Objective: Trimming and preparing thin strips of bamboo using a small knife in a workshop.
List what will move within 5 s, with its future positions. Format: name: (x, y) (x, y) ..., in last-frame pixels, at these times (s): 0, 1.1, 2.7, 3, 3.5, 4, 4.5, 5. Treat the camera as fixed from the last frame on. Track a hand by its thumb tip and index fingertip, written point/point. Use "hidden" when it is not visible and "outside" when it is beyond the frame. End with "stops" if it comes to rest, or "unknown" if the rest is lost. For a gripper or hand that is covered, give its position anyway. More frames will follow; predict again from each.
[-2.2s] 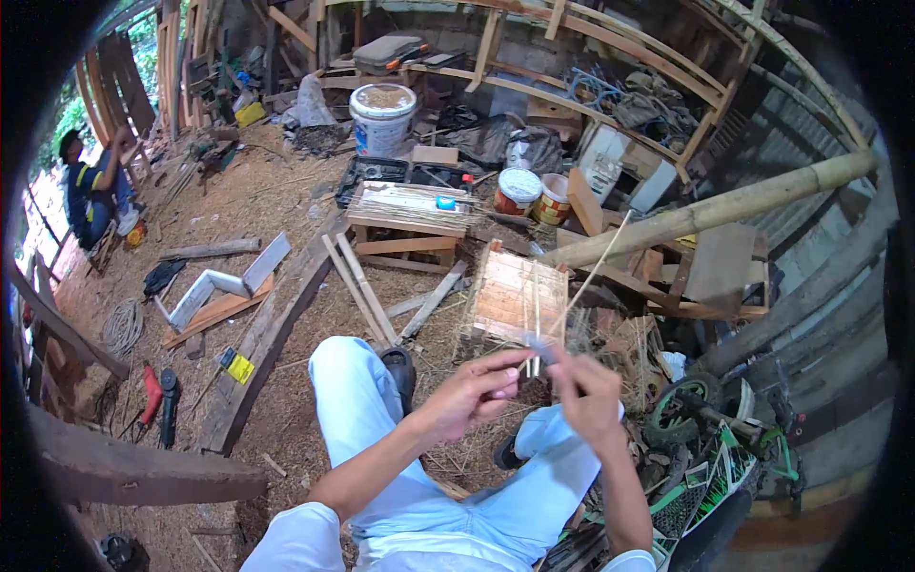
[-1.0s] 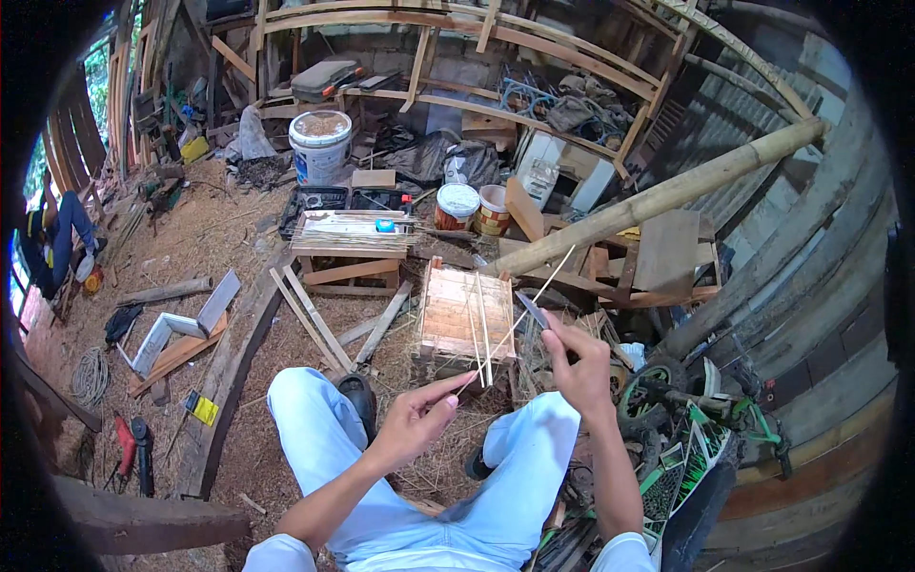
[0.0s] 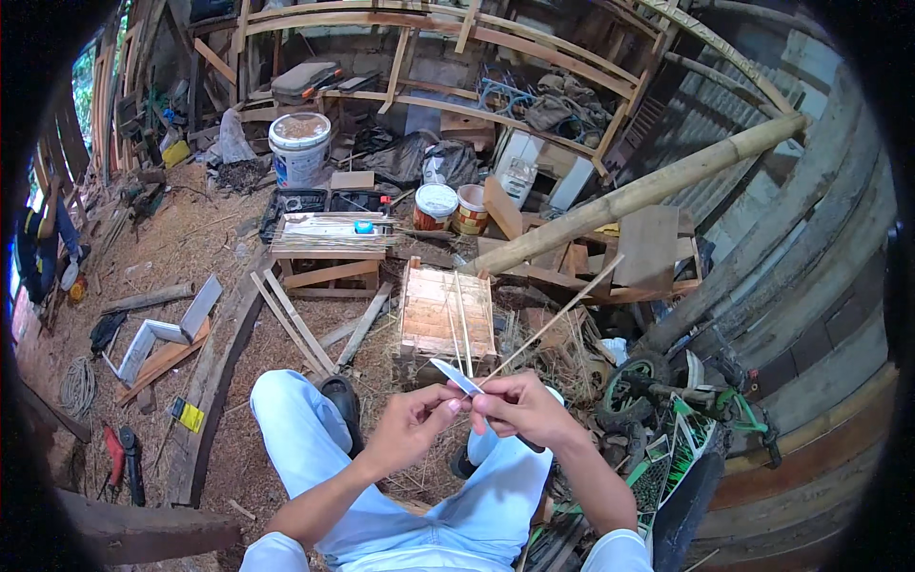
small knife with black handle: (480, 396) (486, 391) (532, 387) (556, 335) (504, 407) (539, 387) (533, 386) (577, 347)
thin bamboo strip: (543, 329) (546, 319) (524, 342) (516, 351) (523, 320) (521, 345) (530, 349) (522, 364)
left hand: (455, 403)/(465, 403) (467, 393)/(473, 388) (464, 410)/(470, 410) (450, 421)/(456, 419) (454, 395)/(462, 394) (455, 414)/(465, 421) (465, 416)/(473, 425) (453, 424)/(461, 433)
right hand: (483, 391)/(463, 385) (492, 384)/(473, 369) (510, 355)/(494, 364) (548, 314)/(535, 322) (494, 372)/(476, 359) (524, 354)/(502, 356) (520, 356)/(502, 367) (577, 308)/(558, 319)

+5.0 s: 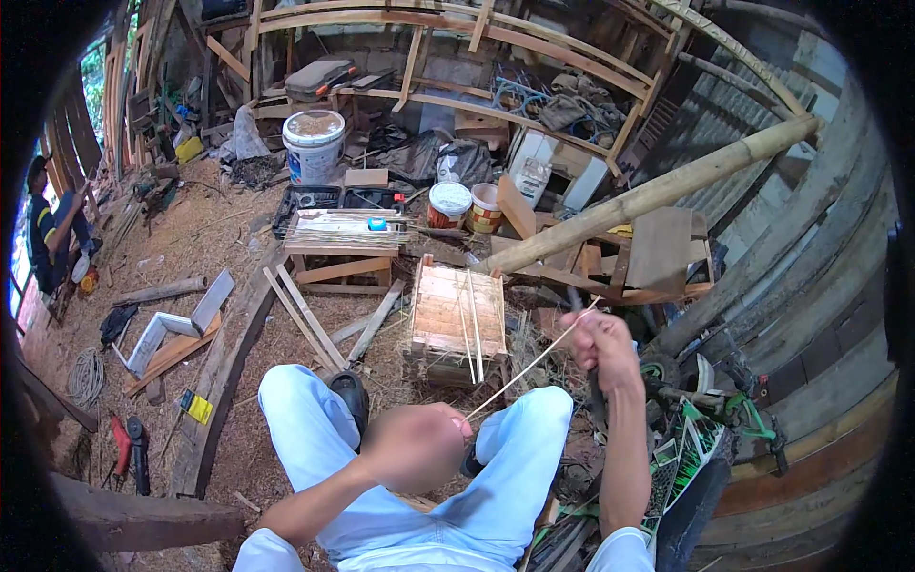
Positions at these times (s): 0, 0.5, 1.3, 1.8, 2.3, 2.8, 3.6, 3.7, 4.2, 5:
small knife with black handle: (588, 347) (531, 402) (509, 411) (583, 359) (535, 397) (569, 351) (547, 357) (543, 350) (529, 358) (501, 379)
thin bamboo strip: (532, 363) (535, 329) (542, 337) (534, 364) (540, 344) (530, 363) (504, 281) (514, 286) (513, 315) (527, 333)
left hand: (461, 421)/(469, 431) (469, 395)/(479, 404) (477, 401)/(483, 415) (461, 423)/(467, 436) (479, 410)/(486, 422) (460, 423)/(468, 435) (450, 373)/(464, 378) (454, 378)/(466, 384) (466, 379)/(478, 380) (475, 388)/(484, 373)
right hand: (588, 308)/(569, 318) (522, 365)/(501, 350) (493, 388)/(474, 387) (573, 325)/(554, 329) (514, 367)/(495, 373) (567, 322)/(548, 331) (537, 318)/(524, 306) (535, 308)/(520, 300) (514, 320)/(505, 321) (497, 375)/(478, 370)

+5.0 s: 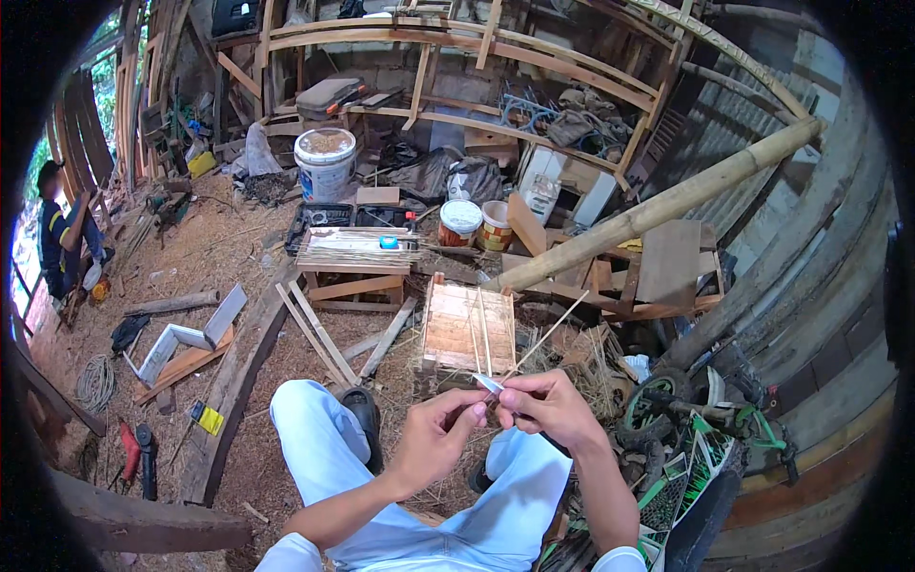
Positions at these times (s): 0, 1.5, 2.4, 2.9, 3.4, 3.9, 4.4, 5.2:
small knife with black handle: (508, 396) (508, 419) (567, 383) (569, 369) (518, 418) (577, 375) (553, 386) (515, 419)
thin bamboo strip: (533, 350) (528, 357) (503, 362) (518, 380) (529, 355) (519, 387) (505, 334) (527, 354)
left hand: (483, 405)/(491, 390) (478, 407)/(492, 398) (461, 414)/(475, 411) (467, 424)/(482, 424) (478, 408)/(493, 410) (465, 426)/(479, 427) (470, 390)/(475, 387) (475, 406)/(486, 407)
right hand: (504, 392)/(485, 387) (501, 397)/(482, 391) (562, 350)/(544, 344) (565, 334)/(547, 342) (508, 388)/(486, 383) (574, 336)/(556, 345) (548, 347)/(531, 344) (498, 394)/(479, 397)

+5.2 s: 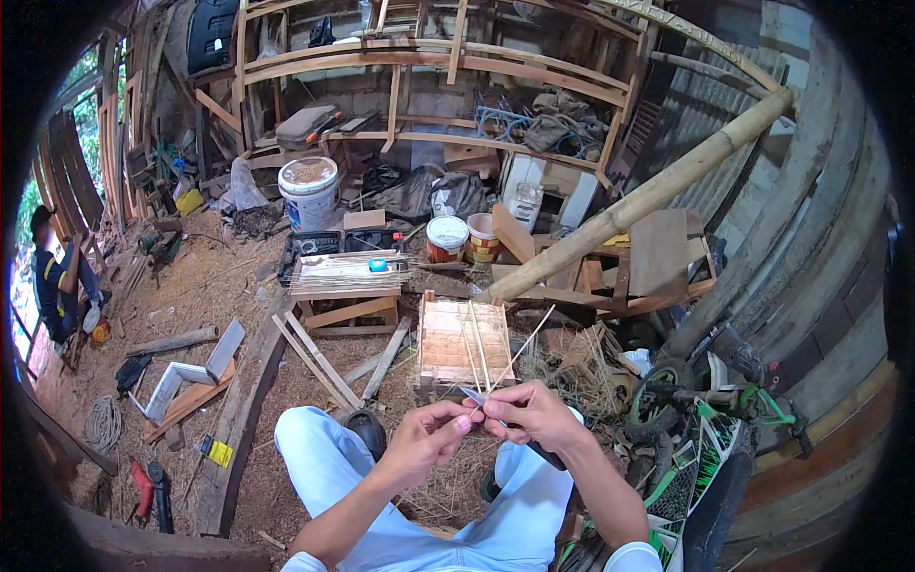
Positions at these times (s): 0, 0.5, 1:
small knife with black handle: (508, 425) (494, 399) (496, 382)
right hand: (488, 402)/(471, 407) (489, 393)/(476, 399) (493, 379)/(487, 388)

